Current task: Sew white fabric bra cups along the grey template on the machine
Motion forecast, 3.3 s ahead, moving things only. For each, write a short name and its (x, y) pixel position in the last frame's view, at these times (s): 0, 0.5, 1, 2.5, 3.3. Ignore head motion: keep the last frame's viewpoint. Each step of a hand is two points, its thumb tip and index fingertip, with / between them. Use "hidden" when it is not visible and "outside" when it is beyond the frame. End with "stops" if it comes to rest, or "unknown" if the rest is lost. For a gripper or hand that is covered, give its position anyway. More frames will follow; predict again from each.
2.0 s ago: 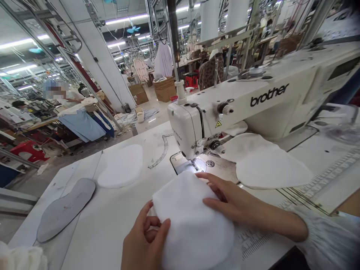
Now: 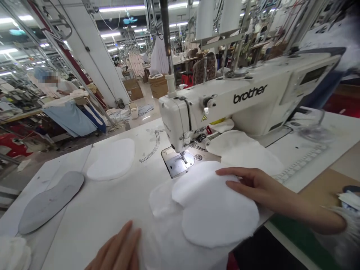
white padded bra cup piece: (214, 206) (195, 213) (226, 242) hidden hidden
thin white fabric cup piece: hidden hidden (182, 214) (193, 214) (192, 217)
right hand: (225, 182)/(215, 175) (212, 193)/(199, 185) (210, 170)/(181, 199) (208, 201)/(198, 173) (205, 200)/(194, 176)

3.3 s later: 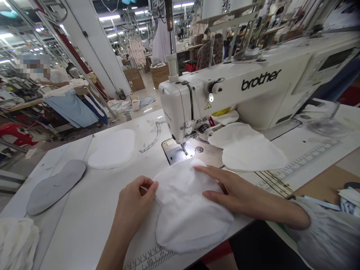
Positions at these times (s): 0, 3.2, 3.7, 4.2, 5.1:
thin white fabric cup piece: (190, 206) (192, 193) (193, 177) (200, 192) (195, 198)
left hand: (158, 180)/(154, 191) (193, 210)/(197, 186) unknown
right hand: (204, 191)/(194, 167) (241, 230)/(227, 216) (216, 208)/(202, 183) (205, 194)/(193, 165) (234, 239)/(216, 226)

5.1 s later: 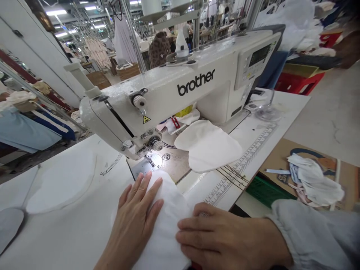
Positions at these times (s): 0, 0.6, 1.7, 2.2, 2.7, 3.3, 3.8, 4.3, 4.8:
white padded bra cup piece: hidden hidden hidden (164, 220) (166, 221) (165, 217) (166, 217) (166, 224) (158, 239)
thin white fabric cup piece: (160, 221) (159, 235) outside hidden hidden hidden hidden hidden hidden
left hand: (155, 200)/(160, 180) (161, 217)/(162, 199) unknown
right hand: (196, 264)/(182, 250) (205, 257)/(191, 253) (209, 269)/outside (168, 186)/(160, 174) (168, 185)/(160, 170) (163, 180)/(155, 169) (167, 177)/(159, 177) (169, 176)/(159, 175) (169, 228)/(165, 231)

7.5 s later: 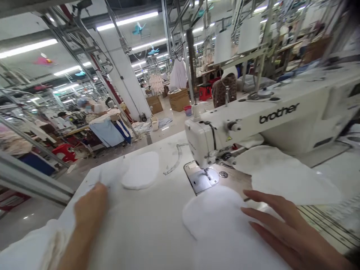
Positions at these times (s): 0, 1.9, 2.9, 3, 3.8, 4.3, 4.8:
white padded bra cup piece: (228, 229) (229, 244) (234, 217) (233, 217) (236, 221) (237, 237) (237, 231)
grey cup template: hidden (240, 236) (275, 197) (275, 198) (280, 201) (263, 221) (261, 218)
right hand: (260, 225)/(244, 212) (235, 212)/(226, 185) (266, 228)/(248, 208) (267, 230)/(249, 210) (269, 232)/(248, 213) (266, 232)/(248, 219) (269, 232)/(252, 225)

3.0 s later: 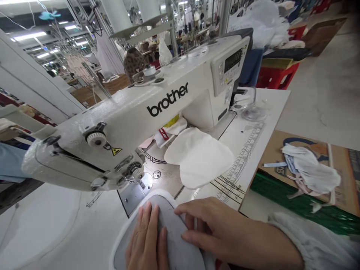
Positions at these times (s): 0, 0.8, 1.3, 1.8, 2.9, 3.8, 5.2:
white padded bra cup piece: (159, 238) (161, 243) (166, 259) (166, 250) outside (161, 258) (135, 225)
grey cup template: (161, 240) (163, 244) outside (156, 269) outside outside (125, 224)
left hand: (156, 231)/(155, 207) (155, 236)/(155, 213) (121, 245)/(128, 227) (128, 246)/(132, 224) outside/(145, 231) (174, 258)/(150, 226) (147, 220)/(139, 200)
right hand: (185, 239)/(173, 219) (188, 237)/(172, 223) (187, 238)/(174, 228) (189, 237)/(178, 234) (183, 258)/(172, 220) (196, 253)/(189, 241) (174, 224)/(163, 224)

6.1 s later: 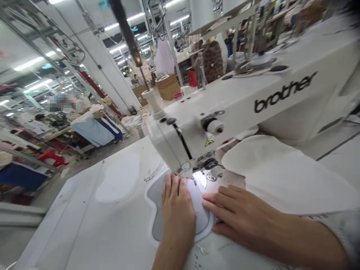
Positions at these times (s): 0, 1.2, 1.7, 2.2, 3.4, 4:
white padded bra cup piece: (179, 206) (178, 201) (177, 201) (177, 200) (174, 194) (171, 194)
grey cup template: (177, 206) (175, 200) (175, 200) (174, 199) (170, 192) (167, 192)
left hand: (182, 190)/(183, 179) (188, 184)/(181, 182) (188, 184)/(182, 184) (185, 186)/(180, 180) (183, 191)/(189, 185) (183, 192)/(190, 184)
right hand: (212, 221)/(203, 209) (208, 221)/(209, 206) (208, 218)/(207, 206) (208, 217)/(209, 207) (205, 208)/(204, 199) (204, 204)/(203, 199)

